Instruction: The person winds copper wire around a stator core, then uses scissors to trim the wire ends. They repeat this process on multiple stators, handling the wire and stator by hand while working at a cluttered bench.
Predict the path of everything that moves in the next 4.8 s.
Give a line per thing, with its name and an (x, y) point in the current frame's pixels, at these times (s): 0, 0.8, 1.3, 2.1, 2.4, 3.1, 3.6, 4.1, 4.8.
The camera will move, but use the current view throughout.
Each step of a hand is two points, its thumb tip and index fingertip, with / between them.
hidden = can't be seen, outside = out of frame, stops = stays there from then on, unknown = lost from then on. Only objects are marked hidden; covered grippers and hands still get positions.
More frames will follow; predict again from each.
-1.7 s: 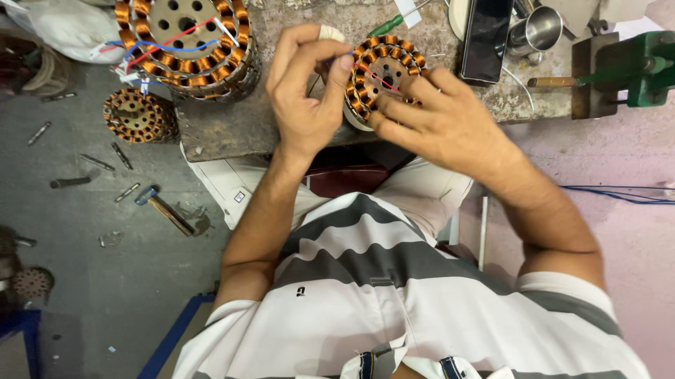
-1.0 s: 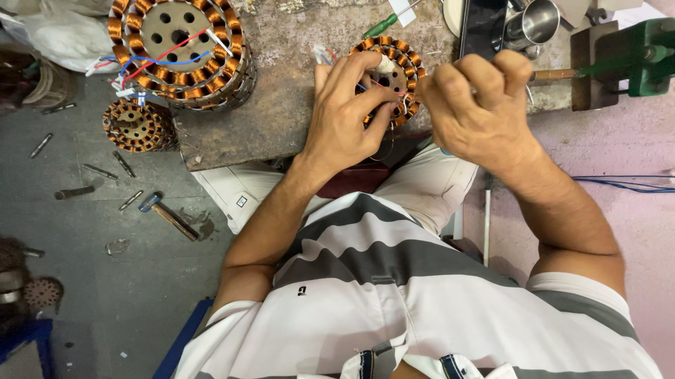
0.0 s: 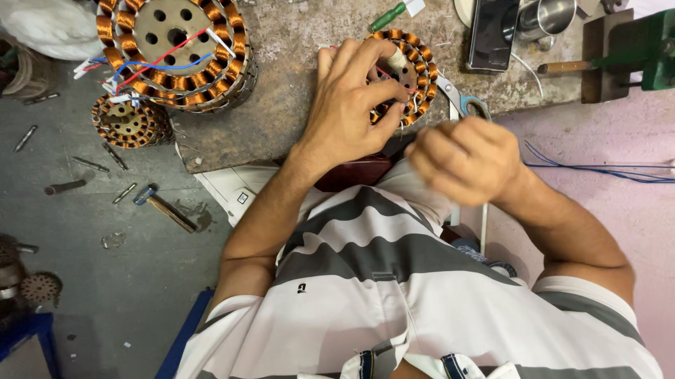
copper-wound stator with red and blue leads: (397, 76) (399, 91) (400, 89) (402, 89) (400, 82) (397, 83) stops
thin copper wire: (401, 135) (385, 150) (387, 150) (394, 151) (411, 138) (410, 147) (411, 148) (410, 144) (411, 142)
right hand: (436, 149)/(436, 151) (427, 140)/(428, 122) (431, 144)/(433, 117) (450, 144)/(445, 114) (431, 128)/(449, 88) (429, 109)/(422, 100) (427, 93)/(430, 92) (434, 111)/(435, 112) (447, 124)/(423, 110)

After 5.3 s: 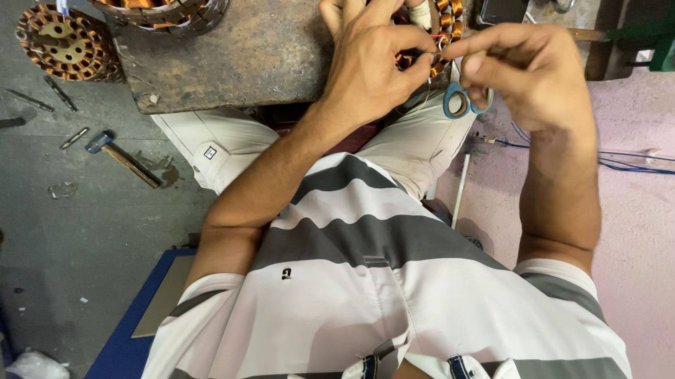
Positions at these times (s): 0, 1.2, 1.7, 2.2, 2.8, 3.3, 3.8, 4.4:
copper-wound stator with red and blue leads: (418, 25) (411, 18) stops
thin copper wire: (427, 95) (431, 65) (435, 46) (429, 63) (430, 63) (438, 56) (436, 55) (431, 67)
left hand: (429, 59)/(431, 46) (427, 55)/(426, 45) (427, 61)/(425, 49) (426, 58)/(425, 46) (425, 60)/(418, 53) (426, 60)/(424, 49) stops
right hand: (467, 66)/(454, 51) (456, 74)/(442, 58) (456, 36)/(457, 36) (444, 75)/(436, 68) (448, 69)/(439, 61) (448, 57)/(453, 57) (448, 54)/(452, 56) (443, 69)/(449, 70)

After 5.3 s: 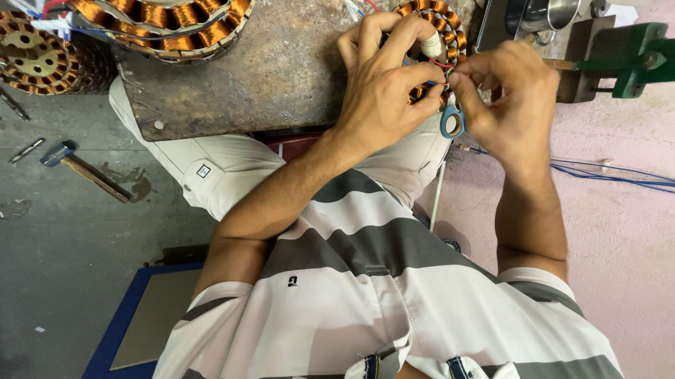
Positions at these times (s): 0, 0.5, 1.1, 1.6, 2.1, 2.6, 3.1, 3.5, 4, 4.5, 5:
blue-handled scissors: (451, 109) (451, 109) (451, 109) (451, 109) (451, 109) (451, 109) (451, 109) (451, 109) (451, 109) (451, 109) (471, 108)
copper-wound stator with red and blue leads: (424, 48) (425, 49) (425, 49) (424, 50) (426, 50) (425, 49) (425, 48) (427, 49) (430, 46) (435, 49) (447, 59)
thin copper wire: (447, 78) (444, 92) (450, 79) (451, 74) (451, 76) (451, 84) (447, 95) (447, 93) (450, 89) (454, 92) (447, 117)
left hand: (441, 92)/(435, 83) (441, 95)/(433, 86) (442, 91)/(438, 80) (444, 90)/(438, 86) (442, 91)/(442, 82) (443, 91)/(442, 84) (441, 93)/(442, 83) (442, 92)/(443, 82) (443, 92)/(443, 81) (449, 92)/(447, 81) (454, 96)/(458, 86)
right hand: (456, 76)/(464, 78) (450, 100)/(454, 97) (457, 77)/(463, 79) (459, 75)/(466, 75) (462, 79)/(464, 78) (459, 84)/(465, 89) (456, 97)/(464, 99) (457, 95)/(462, 97) (457, 92)/(467, 94) (461, 96)/(467, 98) (498, 94)/(509, 86)

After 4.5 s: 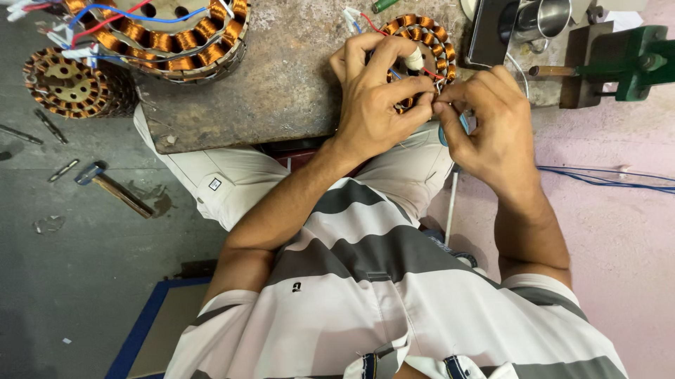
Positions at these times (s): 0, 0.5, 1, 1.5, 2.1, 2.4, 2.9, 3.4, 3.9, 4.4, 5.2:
blue-handled scissors: (449, 126) (460, 119) (468, 113) (468, 184) (457, 168) (456, 170) (483, 120) (520, 44) stops
copper-wound stator with red and blue leads: (413, 62) (426, 71) (427, 67) (437, 62) (439, 63) (437, 66) (444, 76) (433, 77) (431, 69) (434, 72) (435, 77)
thin copper wire: (435, 100) (431, 124) (427, 146) (428, 142) (430, 141) (429, 144) hidden hidden hidden hidden hidden
left hand: (430, 101)/(427, 90) (436, 104)/(437, 95) (431, 97)/(434, 87) (433, 89)/(434, 81) (436, 91)/(438, 83) (434, 94)/(438, 85) (439, 100)/(444, 90) (429, 103)/(437, 90) (427, 101)/(433, 88) (433, 105)/(436, 92) (438, 107)/(440, 97)
right hand: (442, 104)/(448, 105) (480, 101)/(490, 94) (459, 142)/(474, 121) (483, 213)/(445, 204) (483, 190)/(444, 199) (482, 194)/(446, 201) (473, 147)/(487, 131) (549, 202)/(560, 187) (464, 117)/(468, 102) (449, 110)/(460, 94) (448, 108)/(458, 95)

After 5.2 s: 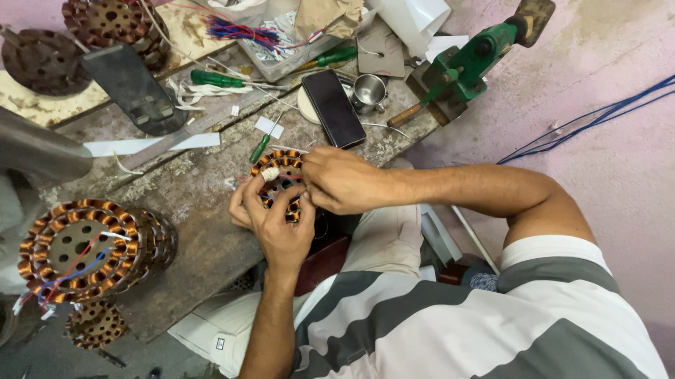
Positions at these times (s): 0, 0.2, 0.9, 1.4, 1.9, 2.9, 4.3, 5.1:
thin copper wire: hidden hidden (301, 187) hidden hidden (293, 235) (306, 191) (306, 192)
left hand: (306, 197)/(301, 191) (306, 198)/(300, 191) (300, 194)/(292, 189) (238, 206)/(217, 196) (230, 264)/(226, 252) (287, 247)/(283, 240) (300, 199)/(296, 191) (305, 202)/(302, 196)
right hand: (310, 194)/(311, 182) (320, 190)/(315, 184) (309, 181)/(309, 175) (395, 267)/(347, 261) (271, 249)/(258, 247) (300, 229)/(303, 224) (325, 193)/(307, 191) (308, 184)/(307, 181)

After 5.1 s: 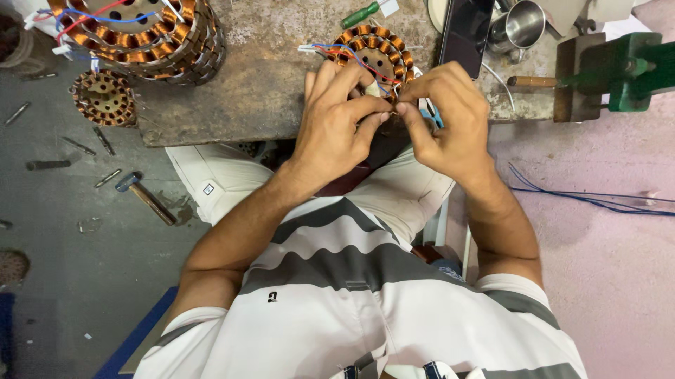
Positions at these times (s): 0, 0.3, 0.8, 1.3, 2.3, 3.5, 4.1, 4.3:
copper-wound stator with red and blue leads: (373, 68) (371, 68) (369, 68) (366, 68) (362, 71) (355, 74) stops
thin copper wire: (394, 109) (392, 107) (397, 111) (390, 116) (392, 107) (385, 123) (390, 114) (384, 123)
right hand: (403, 102)/(410, 98) (402, 105)/(409, 101) (405, 102)/(411, 100) (412, 138)/(393, 118) (400, 101)/(407, 99) (394, 128)/(400, 126) (397, 111)/(403, 111) (392, 124)/(399, 127)

